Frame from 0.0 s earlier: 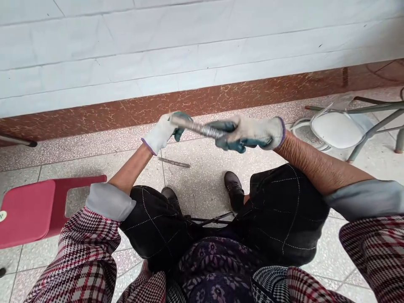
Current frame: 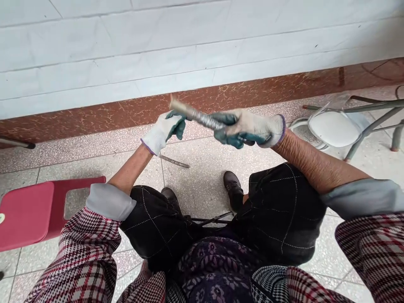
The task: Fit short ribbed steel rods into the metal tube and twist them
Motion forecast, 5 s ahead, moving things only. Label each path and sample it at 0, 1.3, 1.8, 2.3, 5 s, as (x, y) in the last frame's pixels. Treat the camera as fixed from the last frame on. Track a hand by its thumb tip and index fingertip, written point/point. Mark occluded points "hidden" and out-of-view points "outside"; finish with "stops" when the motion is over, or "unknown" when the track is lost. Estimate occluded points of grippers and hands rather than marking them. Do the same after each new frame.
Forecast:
wire-wrapped metal tube: (210, 122) (227, 136) (224, 101) (222, 132) (213, 106)
short ribbed steel rod: (174, 162) (197, 195) (195, 182) (193, 167) (200, 187)
left hand: (182, 118)/(188, 122) (198, 129)/(205, 129) (201, 132)/(207, 131) (196, 131)/(202, 130) (199, 123)/(203, 124)
right hand: (216, 140)/(203, 128) (231, 145)/(223, 137) (230, 114)/(226, 106) (227, 147)/(221, 140) (207, 124)/(205, 117)

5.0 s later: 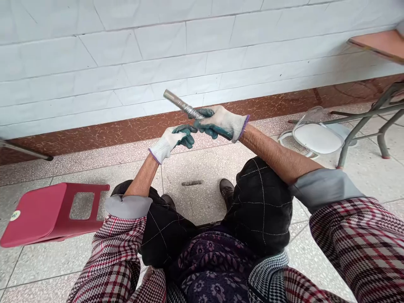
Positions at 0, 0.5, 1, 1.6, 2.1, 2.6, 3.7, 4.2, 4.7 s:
wire-wrapped metal tube: (194, 114) (204, 113) (203, 133) (197, 114) (209, 149) (205, 113) (205, 115) (200, 141) (207, 114)
short ribbed steel rod: (192, 183) (168, 178) (180, 168) (184, 175) (180, 170) (179, 172) (170, 183) (185, 176) (182, 165)
left hand: (189, 129)/(193, 131) (186, 133)/(190, 132) (189, 135)/(190, 137) (194, 135)/(197, 135) (189, 143)/(192, 143) (197, 140)/(203, 138) (200, 133)/(203, 136) (183, 139)/(188, 139) (187, 124)/(195, 127)
right hand: (191, 126)/(191, 122) (208, 123)/(205, 116) (207, 145)/(203, 140) (200, 124)/(197, 118) (216, 158)/(211, 151) (202, 125)/(200, 119) (202, 127)/(200, 122) (210, 149)/(204, 145) (206, 129)/(203, 124)

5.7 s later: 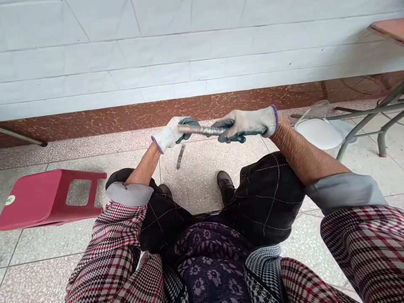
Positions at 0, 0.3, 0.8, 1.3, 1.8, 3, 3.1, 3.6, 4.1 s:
wire-wrapped metal tube: (211, 131) (202, 114) (194, 120) (174, 124) (163, 119) (163, 131) (163, 123) (164, 123) (171, 126)
short ribbed steel rod: (181, 156) (189, 165) (166, 166) (164, 170) (162, 174) (161, 171) (165, 170) (171, 170) (174, 170)
left hand: (193, 129)/(197, 131) (198, 129)/(202, 133) (176, 131)/(178, 133) unknown
right hand: (217, 141)/(213, 136) (204, 126)/(203, 122) (201, 127)/(197, 121) (180, 139)/(175, 135) (168, 130)/(164, 124) (161, 139)/(158, 130) (162, 128)/(161, 123) (169, 143)/(169, 136) (170, 140)/(163, 132)

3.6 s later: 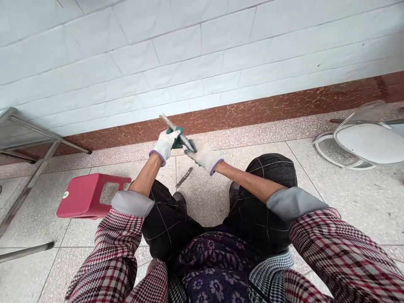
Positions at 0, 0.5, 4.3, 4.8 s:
wire-wrapped metal tube: (179, 135) (184, 138) (187, 158) (189, 153)
short ribbed steel rod: (184, 178) (187, 178) hidden (205, 174)
left hand: (183, 129)/(180, 131) (190, 146)/(193, 141) (199, 162)/(198, 159) unknown

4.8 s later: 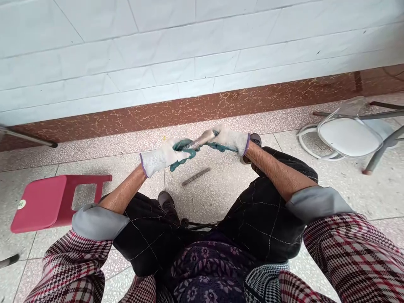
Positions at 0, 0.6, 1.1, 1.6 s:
wire-wrapped metal tube: (178, 153) (181, 146) (173, 137) hidden
right hand: (203, 142)/(200, 144) (200, 144)/(197, 147) (194, 145)/(191, 148) (191, 152)/(191, 150)

